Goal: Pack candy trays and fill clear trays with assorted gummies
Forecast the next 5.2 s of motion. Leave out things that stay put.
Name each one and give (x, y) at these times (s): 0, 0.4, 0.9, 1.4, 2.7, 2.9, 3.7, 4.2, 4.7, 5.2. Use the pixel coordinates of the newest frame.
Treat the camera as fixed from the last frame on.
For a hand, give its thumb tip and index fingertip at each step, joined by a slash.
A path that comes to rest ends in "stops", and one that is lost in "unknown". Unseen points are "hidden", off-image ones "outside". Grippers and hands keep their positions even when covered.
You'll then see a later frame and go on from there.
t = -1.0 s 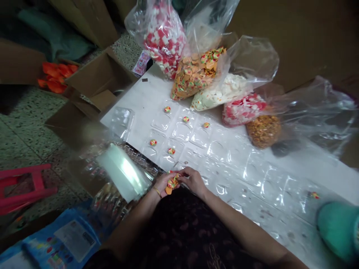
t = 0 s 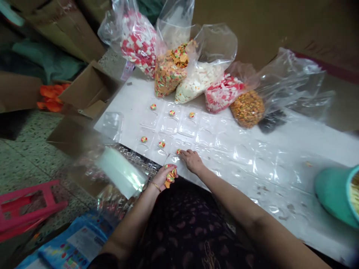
handful of burger gummies: (171, 177) (186, 188) (182, 185) (186, 179) (201, 179) (203, 178) (211, 176) (215, 172) (201, 171) (210, 177)
left hand: (175, 167)/(176, 167) (194, 183)/(194, 183) (189, 175)/(190, 177) (189, 168)/(194, 169) (207, 172)/(209, 170) (208, 171)/(209, 170) (218, 172)/(217, 168) (220, 167)/(220, 165) (206, 167)/(204, 163) (217, 173)/(215, 169)
right hand: (185, 159)/(178, 155) (189, 175)/(188, 177) (204, 160)/(201, 159) (194, 174)/(191, 168) (222, 168)/(220, 166) (223, 167)/(220, 166) (222, 166)/(220, 166) (224, 165)/(221, 164) (212, 177)/(209, 173) (240, 186)/(235, 182)

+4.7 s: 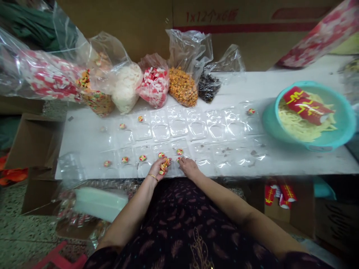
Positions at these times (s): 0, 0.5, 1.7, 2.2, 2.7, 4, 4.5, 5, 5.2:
handful of burger gummies: (164, 166) (172, 167) (191, 167) (202, 166) (198, 166) (210, 170) (205, 167) (206, 163) (212, 158)
left hand: (167, 160)/(166, 158) (176, 161)/(174, 158) (197, 160)/(195, 158) (208, 158)/(205, 157) (202, 160)/(204, 156) (219, 165)/(216, 156) (214, 162)/(212, 159) (213, 157)/(211, 154) (218, 152)/(215, 149)
right hand: (181, 165)/(178, 162) (203, 160)/(201, 158) (227, 157)/(225, 155) (215, 158)/(213, 155) (244, 157)/(240, 155) (219, 163)/(217, 161) (270, 153)/(266, 153) (262, 152)/(258, 146) (225, 151)/(222, 149)

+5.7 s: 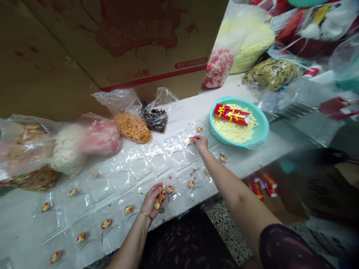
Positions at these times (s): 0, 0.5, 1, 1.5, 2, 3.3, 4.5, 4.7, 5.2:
handful of burger gummies: (159, 199) (154, 192) (148, 193) (143, 198) (137, 202) (111, 227) (101, 236) (96, 245) (102, 248)
small burger gummy: hidden hidden hidden hidden (150, 166) (153, 153) stops
left hand: (162, 188)/(161, 184) (157, 182)/(155, 179) (149, 184)/(149, 182) (144, 186)/(144, 183) (137, 190)/(136, 188) (108, 215)/(109, 208) (90, 220)/(96, 214) (84, 230)/(91, 222) (86, 234)/(101, 222)
right hand: (192, 138)/(192, 138) (187, 143)/(183, 142) (172, 153)/(171, 153) (171, 150)/(170, 151) (150, 165)/(150, 165) (135, 160)/(133, 160) (112, 176)/(113, 176) (115, 172)/(115, 173) (99, 240)/(97, 241)

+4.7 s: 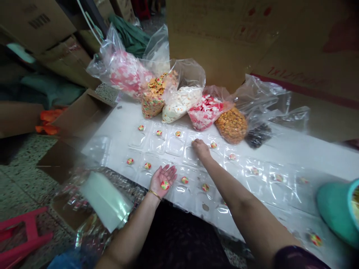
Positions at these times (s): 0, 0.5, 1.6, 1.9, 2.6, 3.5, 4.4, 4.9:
handful of white egg gummies: hidden hidden hidden hidden (187, 74) (198, 190) (244, 208) (231, 211)
white egg gummy: hidden hidden hidden hidden hidden hidden (308, 193) (298, 169)
left hand: (163, 166)/(169, 166) (162, 170)/(172, 172) (130, 202)/(133, 196) unknown
right hand: (195, 145)/(192, 145) (172, 185)/(168, 183) (176, 78)/(177, 79) unknown

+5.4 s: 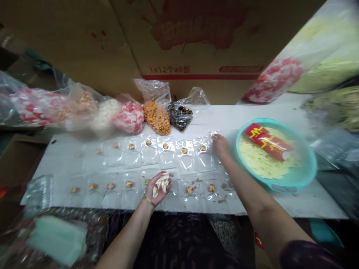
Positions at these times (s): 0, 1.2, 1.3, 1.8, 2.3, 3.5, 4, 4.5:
handful of white egg gummies: (162, 185) (163, 185) (162, 186) (164, 181) (160, 186) (174, 198) (176, 200) (186, 195)
left hand: (162, 175)/(164, 173) (166, 179)/(163, 177) (165, 180)/(162, 178) (167, 172)/(165, 172) (164, 175)/(161, 175) (178, 188)/(180, 188) (180, 191)/(183, 190) (191, 190)/(192, 184)

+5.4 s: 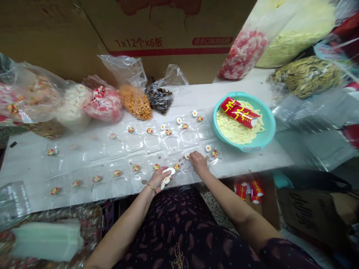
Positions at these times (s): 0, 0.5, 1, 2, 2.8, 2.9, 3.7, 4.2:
handful of white egg gummies: (168, 176) (163, 176) (148, 185) (143, 180) (126, 189) (125, 188) (115, 197) (107, 194)
white egg gummy: (187, 156) (193, 151) stops
left hand: (173, 171)/(169, 168) (167, 169)/(165, 168) (153, 177)/(154, 173) (143, 173)/(144, 169) (125, 185)/(126, 178) (124, 184)/(126, 177) (113, 187)/(117, 185) (107, 189)/(111, 185)
right hand: (191, 157)/(190, 157) (193, 155)/(191, 153) (172, 165)/(171, 165) (145, 183)/(142, 179) (152, 168)/(150, 165) (151, 168)/(148, 165) (130, 166)/(129, 166) (124, 167)/(124, 167)

